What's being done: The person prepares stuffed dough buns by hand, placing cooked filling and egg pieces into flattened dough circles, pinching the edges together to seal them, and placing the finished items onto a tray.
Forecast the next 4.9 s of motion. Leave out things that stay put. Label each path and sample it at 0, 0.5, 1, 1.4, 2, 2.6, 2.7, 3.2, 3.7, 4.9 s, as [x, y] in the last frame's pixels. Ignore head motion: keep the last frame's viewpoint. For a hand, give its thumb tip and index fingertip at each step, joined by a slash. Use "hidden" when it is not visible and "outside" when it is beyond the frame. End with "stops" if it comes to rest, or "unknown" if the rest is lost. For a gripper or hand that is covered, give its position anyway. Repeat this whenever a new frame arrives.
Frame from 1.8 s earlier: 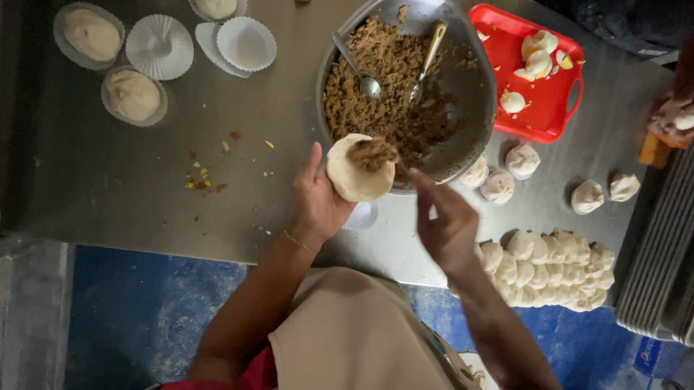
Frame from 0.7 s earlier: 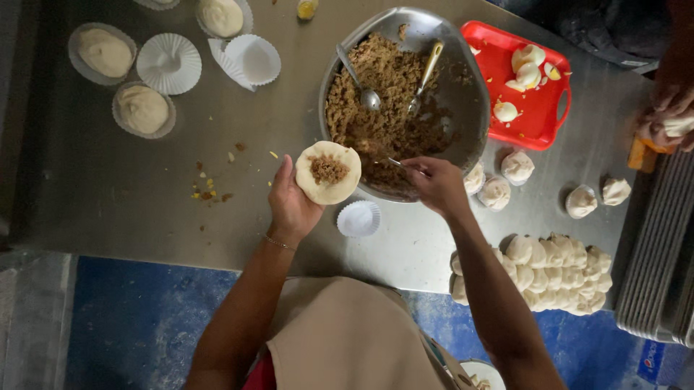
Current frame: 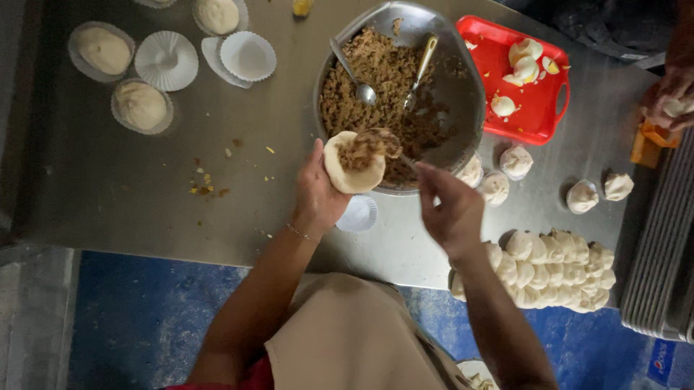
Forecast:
flattened dough circle / stuffed bun: [354, 163] [351, 159] [322, 154] [323, 190] [352, 227] [349, 229] [348, 229] [352, 228] [363, 221] [427, 189]
thin-handled steel spoon: [402, 158] [408, 163] [406, 157] [426, 137] stops
boiled egg wedge: [550, 65] [550, 65] [550, 65] [550, 65] [558, 60] [542, 84] [540, 85] [530, 87] [541, 92] [434, 189]
left hand: [315, 142]/[350, 135] [328, 139]/[347, 131] [309, 142]/[320, 129] [302, 179]/[313, 167] [336, 221]/[334, 204] [332, 226]/[333, 209] [333, 225]/[334, 208] [334, 226]/[334, 207] [342, 219]/[350, 200] [430, 188]/[435, 167]
right hand: [422, 181]/[420, 166] [427, 195]/[420, 173] [425, 190]/[410, 162] [527, 126]/[528, 120] [552, 62]/[553, 55] [537, 86]/[544, 82] [535, 87]/[541, 83] [537, 83]/[535, 81] [555, 84]/[548, 81] [460, 224]/[479, 183]

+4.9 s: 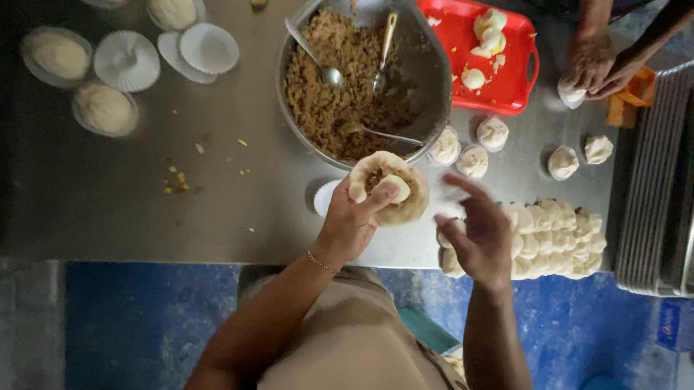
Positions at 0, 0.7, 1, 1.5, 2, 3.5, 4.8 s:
flattened dough circle / stuffed bun: [388, 190] [358, 204] [382, 205] [437, 155] [374, 181] [367, 199] [360, 209]
boiled egg wedge: [395, 188] [363, 203] [387, 206] [450, 157] [387, 188] [365, 206] [357, 221]
boiled egg piece: hidden hidden [503, 64] [456, 129] [368, 170] [365, 191] [358, 205]
left hand: [389, 188]/[394, 166] [361, 208]/[362, 190] [388, 204]/[384, 191] [450, 162]/[437, 133] [379, 180]/[383, 152] [384, 213]/[391, 188] [372, 203]/[380, 196]
right hand: [431, 220]/[443, 175] [500, 96]/[505, 91] [506, 66]/[504, 64] [466, 134]/[469, 120] [410, 191]/[406, 150] [393, 214]/[394, 181] [384, 220]/[390, 196]

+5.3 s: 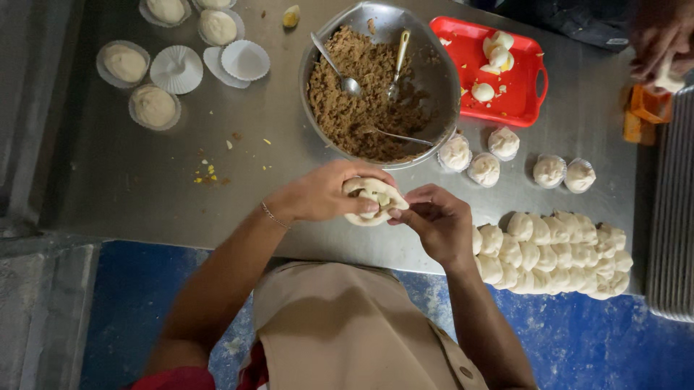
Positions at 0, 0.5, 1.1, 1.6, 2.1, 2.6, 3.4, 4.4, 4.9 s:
flattened dough circle / stuffed bun: [373, 202] [373, 196] [377, 186] [375, 182] [382, 178] [383, 182] [374, 179] stops
left hand: [379, 209]/[391, 184] [383, 204]/[391, 173] [380, 190]/[379, 161] [380, 191]/[382, 163] [385, 178]/[388, 150] [389, 182]/[395, 160] [379, 179]/[380, 160] [377, 160]/[388, 142] [373, 149]/[388, 140]
right hand: [396, 211]/[400, 199] [393, 211]/[403, 198] [385, 208]/[398, 190] [389, 203]/[398, 192] [390, 200]/[406, 180] [393, 201]/[412, 177] [384, 202]/[391, 187] [390, 199]/[407, 171] [389, 199]/[397, 175]

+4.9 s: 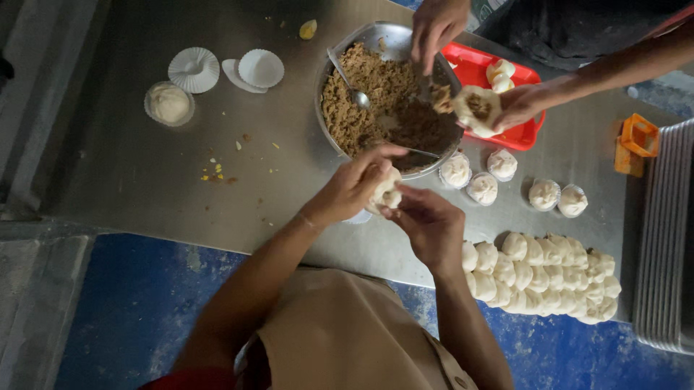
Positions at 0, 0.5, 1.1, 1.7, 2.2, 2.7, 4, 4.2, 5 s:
flattened dough circle / stuffed bun: [383, 191] [384, 193] [378, 193] [386, 196] [391, 195] [389, 196] [369, 210] [372, 204] [468, 250]
white paper bun liner: [359, 217] [359, 217] [359, 217] [359, 217] [359, 217] [359, 217] [359, 217] [373, 205] [463, 256]
left hand: [381, 164]/[394, 157] [387, 159]/[405, 171] [391, 142]/[389, 170] [376, 143]/[401, 178] [374, 148]/[402, 181] [379, 149]/[412, 180] [300, 181]/[307, 176] [331, 199]/[334, 190] [468, 271]/[477, 242]
right hand: [392, 213]/[401, 191] [390, 211]/[400, 194] [387, 211]/[394, 201] [392, 207]/[403, 194] [401, 202]/[413, 190] [393, 200]/[404, 195] [355, 210]/[366, 188] [364, 219]/[381, 196] [479, 272]/[488, 252]

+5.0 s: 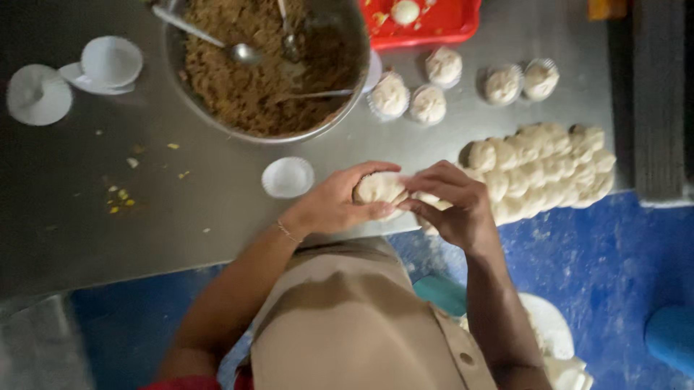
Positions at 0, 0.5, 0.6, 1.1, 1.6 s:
flattened dough circle / stuffed bun: [381, 190] [428, 172] [426, 167] [488, 108] [487, 92]
white paper bun liner: [381, 197] [429, 186] [431, 173] [488, 113] [487, 96]
left hand: [389, 212]/[399, 171] [427, 194]/[448, 130] [428, 181]/[433, 121] [384, 168]/[368, 137] [422, 178]/[417, 160]
right hand: [403, 208]/[405, 184] [444, 181]/[443, 155] [450, 188]/[454, 136] [471, 121]/[494, 95] [503, 149]/[509, 142]

